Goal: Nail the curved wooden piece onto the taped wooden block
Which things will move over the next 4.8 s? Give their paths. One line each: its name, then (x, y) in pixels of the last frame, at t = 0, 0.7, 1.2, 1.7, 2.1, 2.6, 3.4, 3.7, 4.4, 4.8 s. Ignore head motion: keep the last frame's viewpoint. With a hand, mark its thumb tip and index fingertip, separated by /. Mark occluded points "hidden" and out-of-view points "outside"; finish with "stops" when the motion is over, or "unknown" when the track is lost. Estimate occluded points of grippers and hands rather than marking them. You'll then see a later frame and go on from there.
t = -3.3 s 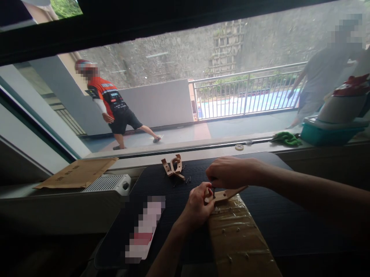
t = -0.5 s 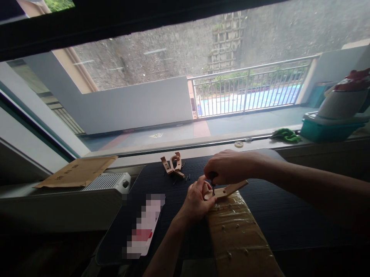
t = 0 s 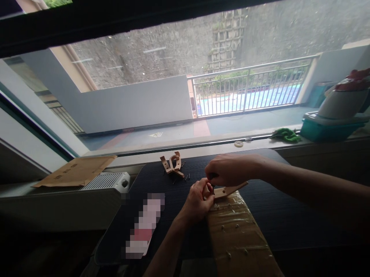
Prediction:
right hand: (213, 181)/(219, 186) (214, 182)/(215, 185) (218, 180)/(214, 184) (214, 181)/(217, 183) (213, 180)/(213, 184) stops

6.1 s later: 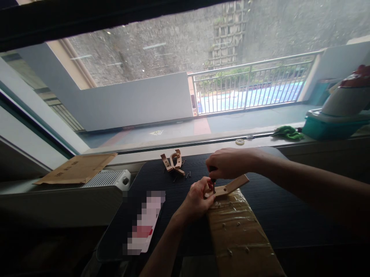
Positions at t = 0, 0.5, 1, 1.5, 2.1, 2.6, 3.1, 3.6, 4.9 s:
dark-handled screwdriver: (213, 175) (213, 175) (213, 176) (213, 176) (213, 175) (214, 177) (212, 179) (227, 178) (219, 187)
curved wooden piece: (226, 189) (226, 188) (226, 189) (225, 189) (226, 189) (226, 188) (226, 189) (224, 189) (220, 193)
left hand: (215, 197)/(215, 187) (216, 197)/(215, 188) (216, 197)/(216, 187) (215, 197)/(216, 188) (216, 197)/(216, 189) (216, 197)/(216, 189) (215, 197)/(215, 189) (214, 197)/(213, 178) (214, 197)/(216, 182)
right hand: (212, 175)/(216, 179) (218, 172)/(215, 179) (213, 175)/(216, 178) (210, 175)/(213, 177) (212, 178)/(211, 176) (213, 176)/(215, 178) (214, 182)/(216, 184) (232, 179)/(224, 180) (222, 187)/(229, 188)

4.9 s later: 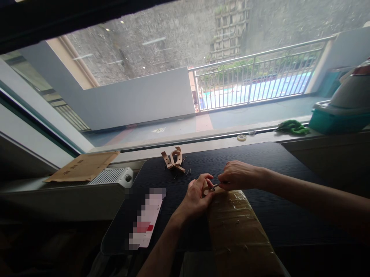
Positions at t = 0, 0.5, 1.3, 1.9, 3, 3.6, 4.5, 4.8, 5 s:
dark-handled screwdriver: (219, 185) (220, 185) (216, 179) (211, 185) (212, 180) (212, 181) (212, 177) stops
right hand: (221, 184)/(229, 186) (223, 186)/(229, 186) (218, 181)/(221, 185) (215, 181)/(212, 185) (213, 182)/(214, 180) (212, 179)/(217, 178) (212, 178)/(214, 177) (215, 174)/(213, 179) (212, 174)/(214, 178)

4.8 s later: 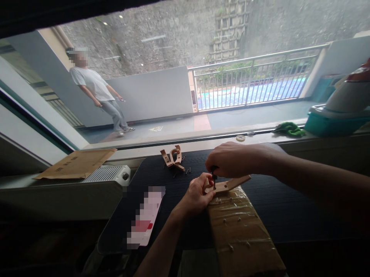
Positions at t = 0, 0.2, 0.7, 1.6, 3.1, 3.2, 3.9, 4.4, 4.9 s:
dark-handled screwdriver: (213, 174) (213, 174) (213, 174) (213, 178) (224, 205) (223, 203) (221, 197) (221, 194) (220, 197)
curved wooden piece: (226, 185) (226, 185) (226, 185) (225, 185) (225, 201) (224, 201) (221, 206) stops
taped wooden block: (240, 228) (240, 228) (240, 228) (240, 228) (261, 264) (259, 260) (244, 236) (244, 230) (244, 230)
left hand: (216, 192)/(216, 182) (216, 193)/(215, 183) (216, 193)/(215, 183) (216, 192)/(214, 181) (225, 210)/(217, 201) (223, 208)/(217, 201) (221, 211)/(219, 204) (221, 213)/(219, 204) (220, 211)/(216, 205)
right hand: (218, 172)/(215, 177) (215, 171)/(216, 175) (216, 171)/(213, 176) (208, 170)/(212, 173) (221, 194)/(222, 191) (221, 191)/(222, 190) (228, 195)/(230, 198) (226, 194)/(227, 194) (229, 198)/(229, 198)

